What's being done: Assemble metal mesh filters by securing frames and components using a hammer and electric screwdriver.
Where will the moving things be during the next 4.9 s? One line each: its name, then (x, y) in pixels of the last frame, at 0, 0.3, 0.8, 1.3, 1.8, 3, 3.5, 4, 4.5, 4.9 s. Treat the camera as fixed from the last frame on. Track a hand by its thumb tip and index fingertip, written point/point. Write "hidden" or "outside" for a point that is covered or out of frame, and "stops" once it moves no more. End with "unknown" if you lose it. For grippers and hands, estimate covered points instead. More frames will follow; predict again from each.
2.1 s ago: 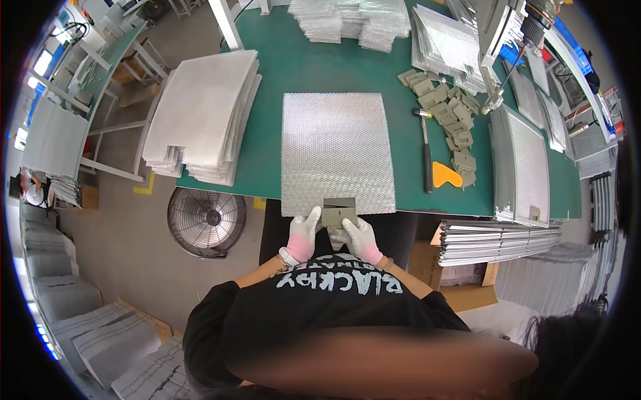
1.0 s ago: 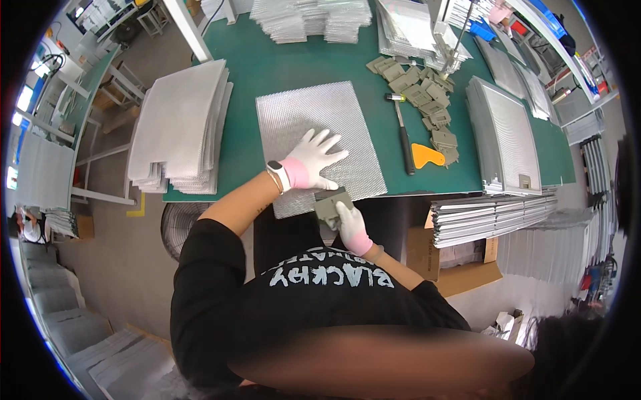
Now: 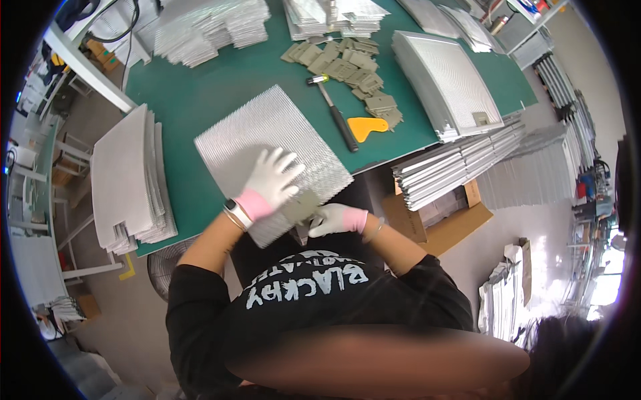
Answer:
metal mesh sheet: (268, 155) (268, 155) (268, 155) (268, 155) (268, 155) (237, 124) (242, 136) (235, 135) (238, 116) (160, 123)
olive plastic latch plate: (301, 207) (290, 197) (272, 180) (272, 180) (272, 180) (244, 158) (258, 166) (259, 167) (278, 170) (232, 212)
aluminium frame strip: hidden hidden (459, 162) (340, 185) (371, 222) (337, 220) (352, 210) (348, 207) (362, 220) (338, 233)
left hand: (295, 188)/(301, 165) (296, 193)/(301, 173) (325, 228)/(330, 221) (174, 224)/(203, 209) (235, 223)/(254, 233) (286, 133)/(297, 131) (297, 143)/(312, 137) (205, 190)/(193, 162) (216, 199)/(190, 174) (163, 261)/(164, 248)
right hand: (312, 235)/(308, 222) (412, 175)/(407, 170) (395, 181)/(391, 181) (385, 183)/(367, 177) (391, 84)/(383, 91) (325, 188)/(319, 168) (305, 137)/(305, 118) (303, 141)/(304, 140) (333, 143)/(325, 134) (302, 171)/(294, 146)

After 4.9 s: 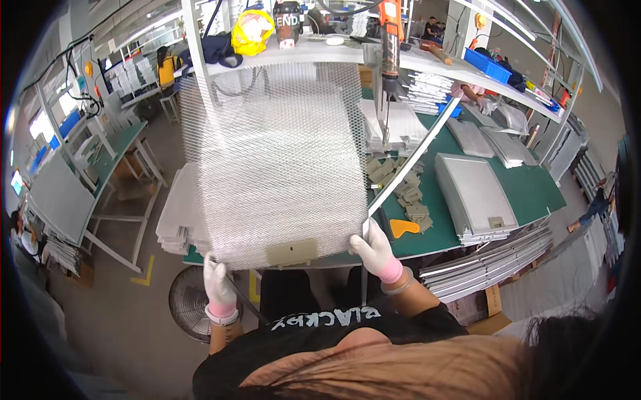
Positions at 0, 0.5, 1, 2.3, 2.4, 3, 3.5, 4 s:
metal mesh sheet: (280, 168) (320, 102) (315, 165) (318, 255) (321, 260) (322, 242) (324, 266) (324, 290)
olive plastic latch plate: (291, 251) (313, 180) (315, 223) (307, 225) (310, 226) (313, 216) (313, 229) (316, 246)
aluminium frame strip: (365, 285) (364, 231) (362, 236) (355, 223) (358, 224) (358, 214) (361, 228) (369, 245)
left hand: (222, 261)/(227, 254) (253, 176)/(253, 164) (270, 226)/(272, 214) (250, 272)/(280, 265) (260, 277)/(293, 268) (226, 281)/(284, 257) (268, 282)/(284, 281) (271, 255)/(281, 252)
right hand: (351, 236)/(349, 219) (368, 173)/(379, 185) (363, 213)/(362, 202) (394, 235)/(389, 235) (400, 254)/(394, 252) (399, 240)/(392, 244) (400, 284)/(395, 278) (395, 300)/(395, 294)

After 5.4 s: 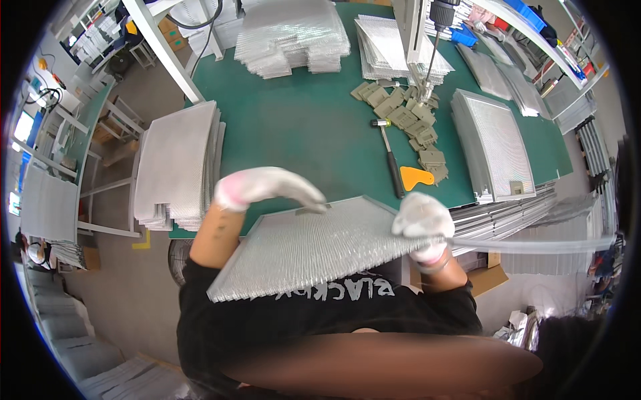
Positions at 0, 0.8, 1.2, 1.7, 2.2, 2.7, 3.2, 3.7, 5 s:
metal mesh sheet: (322, 246) (323, 248) (330, 262) (309, 153) (305, 167) (303, 177) (303, 172) (294, 197) (280, 179)
olive plastic latch plate: (311, 211) (307, 206) (312, 212) (310, 201) (307, 205) (302, 199) (303, 208) (296, 223) (295, 220)
aluminium frame strip: (376, 203) (368, 200) (375, 203) (370, 184) (366, 188) (361, 187) (370, 187) (364, 206) (360, 201)
left hand: (290, 196)/(310, 200) (238, 292)/(269, 283) (276, 233)/(286, 218) (286, 208)/(262, 198) (254, 206)/(250, 185) (225, 187)/(228, 178) (223, 175)/(221, 162) (232, 182)/(232, 172) (218, 151)/(207, 140)
right hand: (410, 242)/(405, 233) (415, 256)/(419, 249) (421, 276)/(415, 262) (397, 114)/(392, 109) (402, 126)/(398, 123) (404, 149)/(397, 141) (390, 134)/(406, 90) (362, 166)/(320, 156) (324, 147)/(283, 137)

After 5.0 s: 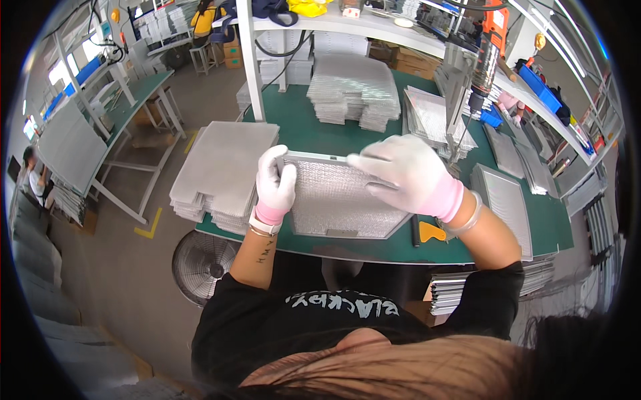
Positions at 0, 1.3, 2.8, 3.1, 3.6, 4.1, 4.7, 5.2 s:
metal mesh sheet: (339, 197) (346, 174) (346, 173) (349, 171) (346, 171) (348, 170) (339, 168) (334, 167)
olive plastic latch plate: (342, 233) (300, 160) (299, 159) (303, 157) (302, 157) (303, 155) (306, 152) (316, 150)
aluminium frame strip: (397, 227) (339, 142) (335, 144) (339, 143) (336, 144) (338, 142) (321, 130) (296, 116)
black-handled hammer: (416, 228) (507, 181) (414, 218) stops
orange electric screwdriver with gray screw feeder: (479, 70) (479, 70) (461, 93) (461, 93) (477, 104) (463, 97) (443, 102) (438, 101)
left hand: (285, 163)/(280, 150) (409, 184)/(394, 172) (421, 183)/(409, 185) (423, 185)/(413, 187) (420, 187)/(416, 184) (423, 186)/(419, 184) (420, 188)/(418, 187) (416, 189)/(420, 182)
right hand: (382, 178)/(358, 162) (482, 224)/(494, 191) (489, 66)/(484, 69) (497, 78)/(490, 79) (520, 72)/(504, 49) (504, 72)/(491, 60) (464, 96)/(438, 62) (463, 87)/(420, 51)

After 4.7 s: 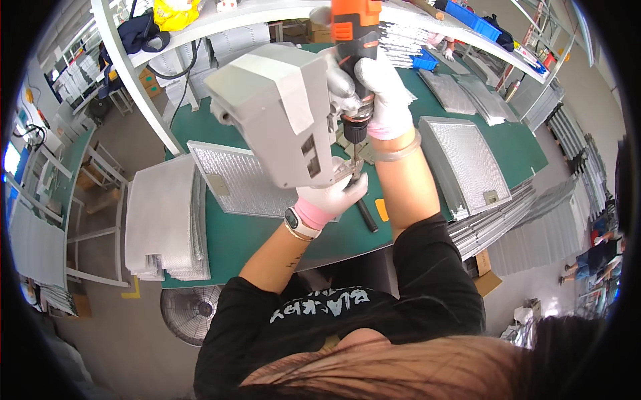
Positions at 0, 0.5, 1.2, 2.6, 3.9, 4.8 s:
metal mesh sheet: (258, 188) (249, 192) hidden (295, 250) (314, 274) (314, 274)
olive plastic latch plate: (217, 185) (224, 182) hidden (268, 214) (310, 249) (310, 249)
aluminium frame strip: (230, 150) (196, 148) hidden (328, 223) (364, 261) (364, 261)
orange electric screwdriver with gray screw feeder: (335, 85) (319, 88) (289, 103) (355, 81) (369, 121) (374, 107)
left hand: (358, 177)/(355, 177) (354, 179)/(355, 171) (350, 184)/(348, 179) (278, 318)/(282, 315) (297, 184)/(304, 156) (301, 179)/(305, 142)
right hand: (367, 65)/(322, 29) (362, 52)/(294, 24) (325, 75)/(262, 59) (412, 23)/(390, 19) (412, 94)/(395, 75) (420, 80)/(403, 73)

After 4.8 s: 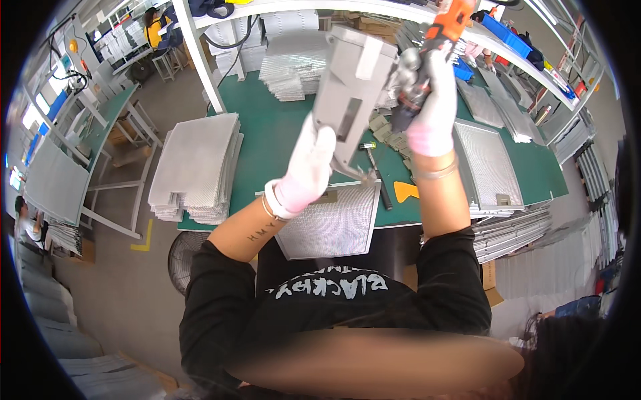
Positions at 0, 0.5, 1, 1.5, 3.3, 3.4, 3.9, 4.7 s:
metal mesh sheet: (325, 222) (330, 223) (340, 232) (343, 231) (297, 176) (295, 172) (359, 233) (490, 168)
olive plastic latch plate: (327, 196) (329, 198) hidden hidden (292, 120) (287, 116) (397, 151) (505, 201)
aluminium frame strip: (374, 215) (373, 220) (372, 219) (372, 218) (344, 156) (341, 150) (410, 205) (517, 170)
orange electric screwdriver with gray screw feeder: (399, 80) (423, 87) (348, 111) (335, 112) (448, 37) (434, 39) (433, 24) (433, 24)
left hand: (333, 123)/(341, 100) (330, 198)/(325, 180) (333, 226)/(326, 217) (336, 227)/(325, 222) (291, 117)/(279, 121) (286, 112)/(273, 115) (391, 206)/(382, 190) (210, 195)/(186, 185)
right hand: (432, 58)/(422, 54) (466, 57)/(447, 39) (391, 88)/(380, 57) (380, 99)/(372, 76) (456, 42)/(477, 18) (449, 68)/(472, 36) (401, 221)/(409, 173) (498, 203)/(505, 205)

